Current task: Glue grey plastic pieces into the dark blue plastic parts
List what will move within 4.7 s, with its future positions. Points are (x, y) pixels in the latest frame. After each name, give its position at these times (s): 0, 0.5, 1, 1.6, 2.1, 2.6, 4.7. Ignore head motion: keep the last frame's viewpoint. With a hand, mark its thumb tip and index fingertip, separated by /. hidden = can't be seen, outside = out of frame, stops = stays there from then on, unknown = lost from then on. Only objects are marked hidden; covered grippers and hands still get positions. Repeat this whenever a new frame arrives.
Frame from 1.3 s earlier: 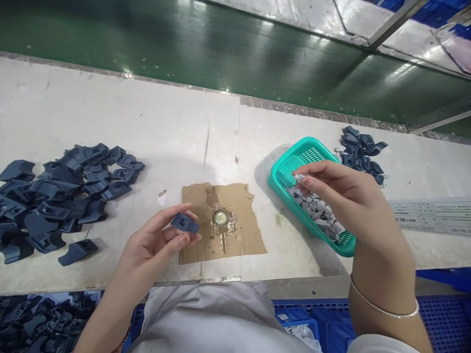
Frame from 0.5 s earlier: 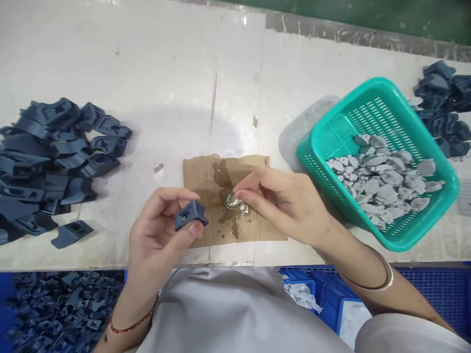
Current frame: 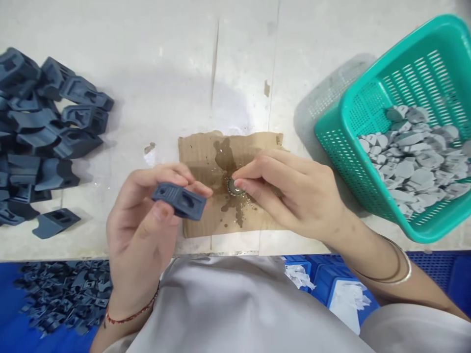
dark blue plastic part: (179, 200) (197, 196) (203, 211) (219, 220) (219, 218) (221, 228) (153, 205)
small grey plastic piece: (233, 184) (234, 184) (236, 192) (239, 204) (232, 207) (234, 218) (163, 184)
dark blue plastic part: (56, 223) (56, 223) (56, 223) (56, 223) (56, 223) (56, 223) (104, 202)
left hand: (171, 199)/(186, 186) (217, 203)/(218, 189) (220, 219)/(215, 212) (233, 222)/(234, 218) (228, 215)/(233, 218) (236, 227)/(223, 241) (125, 211)/(108, 178)
right hand: (239, 181)/(238, 189) (239, 179)/(237, 190) (238, 179)/(237, 191) (237, 189)/(240, 203) (231, 196)/(240, 215) (228, 206)/(245, 221) (361, 147)/(337, 143)

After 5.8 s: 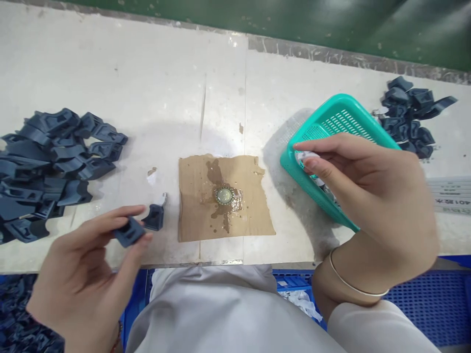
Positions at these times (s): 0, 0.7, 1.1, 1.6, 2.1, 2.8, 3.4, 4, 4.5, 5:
dark blue plastic part: hidden (206, 222) (202, 216) (191, 214) (194, 219) (194, 217) (194, 220) (196, 215) (194, 216) (192, 213)
small grey plastic piece: (304, 158) (249, 185) (227, 188) (224, 186) (217, 192) (217, 193) (224, 192) (223, 197) (213, 209) (207, 208)
right hand: (310, 156)/(297, 151) (247, 182)/(246, 177) (228, 185)/(236, 188) (228, 185)/(226, 189) (225, 194)/(224, 200) (224, 195)/(222, 201) (229, 187)/(229, 190) (226, 196)/(230, 199) (214, 214)/(217, 214) (212, 213)/(210, 214)

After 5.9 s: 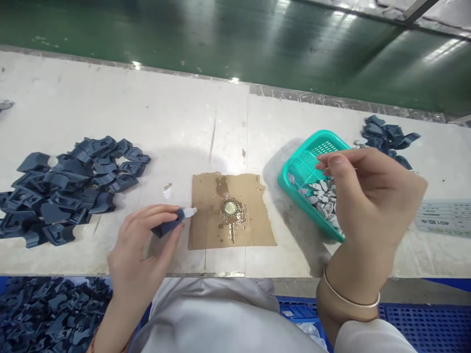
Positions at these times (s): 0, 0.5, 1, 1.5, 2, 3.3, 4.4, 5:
dark blue plastic part: (169, 224) (172, 187) (225, 154) stops
small grey plastic piece: (189, 212) (188, 178) (229, 143) stops
dark blue plastic part: (138, 156) (138, 156) (138, 156) (148, 153) (205, 195) (211, 197) (213, 211) (213, 213)
small grey plastic piece: hidden hidden hidden (298, 175) (271, 195) (226, 210) (231, 209) (227, 210)
left hand: (179, 228)/(181, 219) (178, 190)/(182, 181) (161, 162)/(162, 146) (162, 162)/(161, 154) (212, 201)/(217, 195) (218, 202)/(223, 198) (222, 215)/(220, 216) (221, 215)/(216, 220)
right hand: (334, 162)/(320, 162) (295, 182)/(286, 180) (292, 184)/(283, 185) (292, 178)/(286, 174) (266, 194)/(264, 193) (229, 212)/(226, 213) (233, 210)/(229, 207) (228, 212)/(226, 213)

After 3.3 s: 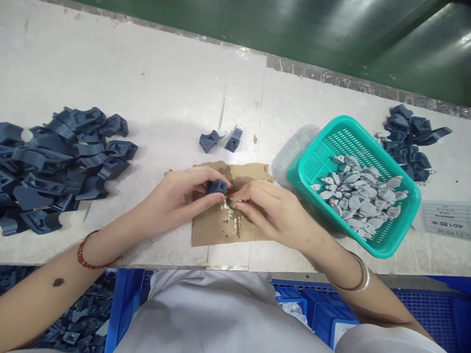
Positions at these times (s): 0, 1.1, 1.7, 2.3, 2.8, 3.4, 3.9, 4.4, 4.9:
dark blue plastic part: (217, 187) (219, 203) (218, 205) (217, 205) (203, 171) (219, 152) stops
small grey plastic piece: (231, 201) (239, 201) (233, 202) (231, 203) (216, 173) (234, 154) stops
dark blue plastic part: (121, 149) (121, 149) (121, 149) (121, 149) (121, 149) (124, 150) (127, 150) (209, 187) (206, 196)
small grey plastic piece: hidden hidden hidden hidden hidden hidden hidden (333, 163) (271, 202)
stained brown cardboard sheet: (233, 203) (233, 203) (233, 203) (233, 203) (233, 203) (233, 203) (233, 203) (233, 203) (220, 226)
metal bottle cap of glue: (238, 202) (238, 202) (238, 202) (238, 202) (238, 202) (238, 202) (238, 202) (238, 202) (224, 223)
left hand: (226, 194)/(231, 190) (230, 209)/(227, 209) (229, 209)/(222, 213) (229, 209)/(221, 213) (208, 177)/(222, 161) (160, 146)/(165, 133) (134, 149)/(138, 133) (207, 191)/(218, 182) (217, 205)/(217, 186)
right hand: (237, 205)/(233, 205) (244, 205)/(241, 201) (237, 205)/(236, 207) (237, 207)/(237, 211) (313, 170)/(299, 175) (302, 176)/(292, 180) (306, 167)/(303, 171) (337, 159)/(328, 155) (267, 210)/(269, 199)

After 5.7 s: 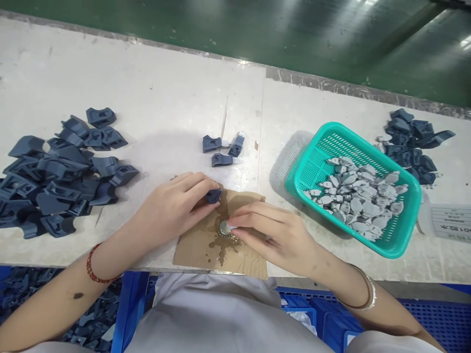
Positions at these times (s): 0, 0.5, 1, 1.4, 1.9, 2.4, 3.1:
dark blue plastic part: (213, 196) (211, 194) (213, 192) (216, 191) (212, 200) (212, 198) (225, 228)
small grey plastic piece: (230, 226) (226, 228) (237, 223) (251, 209) (260, 194) (261, 200) (242, 220)
left hand: (215, 201)/(216, 192) (219, 204)/(219, 192) (222, 201)/(219, 185) (219, 198)/(225, 191) (224, 212)/(226, 198) (217, 205)/(225, 205) (231, 226)/(215, 241)
right hand: (237, 231)/(227, 232) (236, 235)/(226, 235) (241, 226)/(236, 228) (250, 213)/(252, 206) (260, 197)/(262, 187) (263, 206)/(267, 194) (247, 223)/(249, 221)

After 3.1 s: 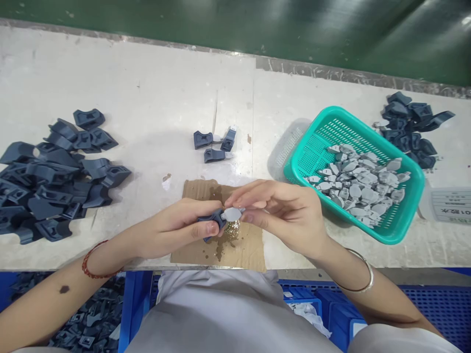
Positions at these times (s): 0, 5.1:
left hand: (223, 221)/(209, 237) (82, 100)/(93, 105)
right hand: (238, 217)/(238, 215) (350, 177)/(339, 157)

